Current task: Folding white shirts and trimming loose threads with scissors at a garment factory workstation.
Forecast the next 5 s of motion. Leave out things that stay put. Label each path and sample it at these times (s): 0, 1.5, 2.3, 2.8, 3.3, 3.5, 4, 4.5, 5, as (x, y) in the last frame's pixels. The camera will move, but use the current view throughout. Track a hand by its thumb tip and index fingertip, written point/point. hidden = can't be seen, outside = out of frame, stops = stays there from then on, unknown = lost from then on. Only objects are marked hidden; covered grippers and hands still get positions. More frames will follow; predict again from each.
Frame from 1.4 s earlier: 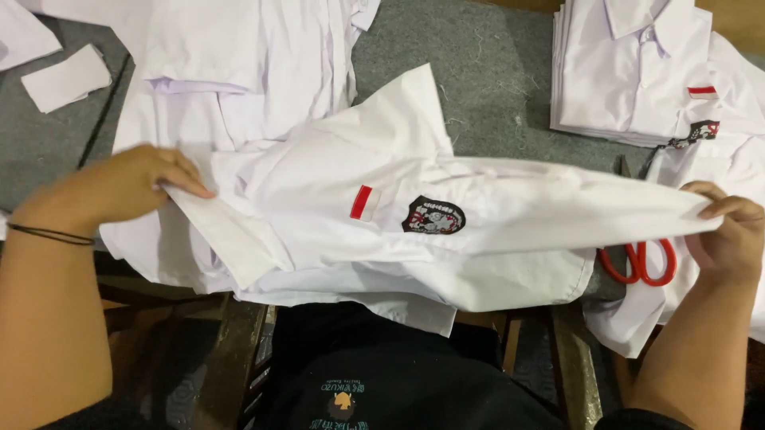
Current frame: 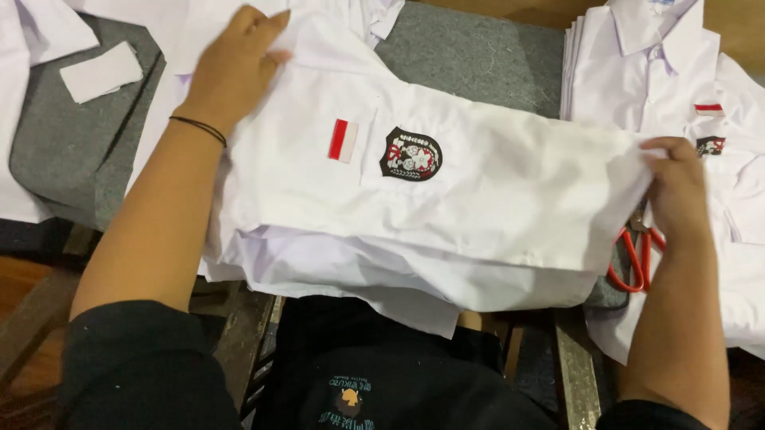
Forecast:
white shirt with crest and flag patches: (400, 203) (412, 173) (403, 176) stops
red-handled scissors: (637, 231) (637, 231) (637, 231) (637, 231) (637, 231) (637, 231) (637, 231) (633, 231) (592, 187)
left hand: (283, 53)/(284, 16) (269, 80)/(286, 50) (411, 148)/(385, 86) (410, 152)/(386, 91) (404, 130)/(406, 121) (399, 122)/(397, 122) (384, 90)/(386, 94) (400, 112)/(401, 114) (396, 110)/(398, 114)
right hand: (645, 162)/(646, 148) (616, 135)/(633, 126) (409, 122)/(406, 112) (407, 112)/(411, 115) (425, 96)/(425, 101) (425, 100)/(425, 101) (608, 178)/(608, 175) (623, 242)/(649, 248) (567, 212)/(606, 194)

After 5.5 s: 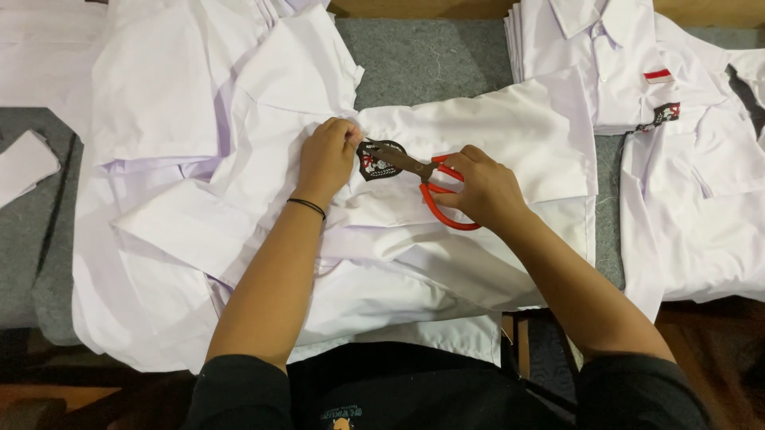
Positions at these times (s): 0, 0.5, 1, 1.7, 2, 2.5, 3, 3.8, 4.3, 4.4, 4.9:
left hand: (360, 136)/(355, 142) (360, 135)/(354, 142) (345, 120)/(342, 126) (361, 137)/(359, 138) (356, 135)/(355, 139) (355, 140)/(357, 140) (343, 136)/(353, 136) (350, 137)/(354, 141) (351, 143)/(358, 147) stops

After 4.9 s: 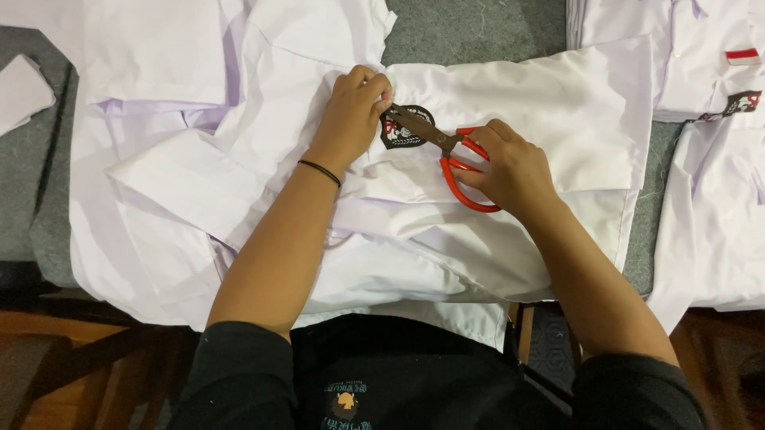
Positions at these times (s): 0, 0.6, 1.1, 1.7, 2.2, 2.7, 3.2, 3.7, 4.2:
red-handled scissors: (451, 145) (446, 144) (442, 142) (505, 40) (493, 37) stops
left hand: (371, 104)/(383, 107) (370, 105)/(383, 108) (369, 104)/(381, 109) (351, 58)/(357, 82) (376, 83)/(376, 75) (330, 170)/(330, 165) (246, 299)/(194, 276) (213, 293)/(206, 261) (208, 241)/(209, 214)
right hand: (456, 163)/(465, 138) (452, 162)/(466, 144) (448, 161)/(462, 141) (512, 62)/(525, 38) (506, 59)/(510, 42) (505, 299)/(496, 288) (437, 360)/(428, 343) (419, 311)/(409, 289) (471, 323)/(464, 317)

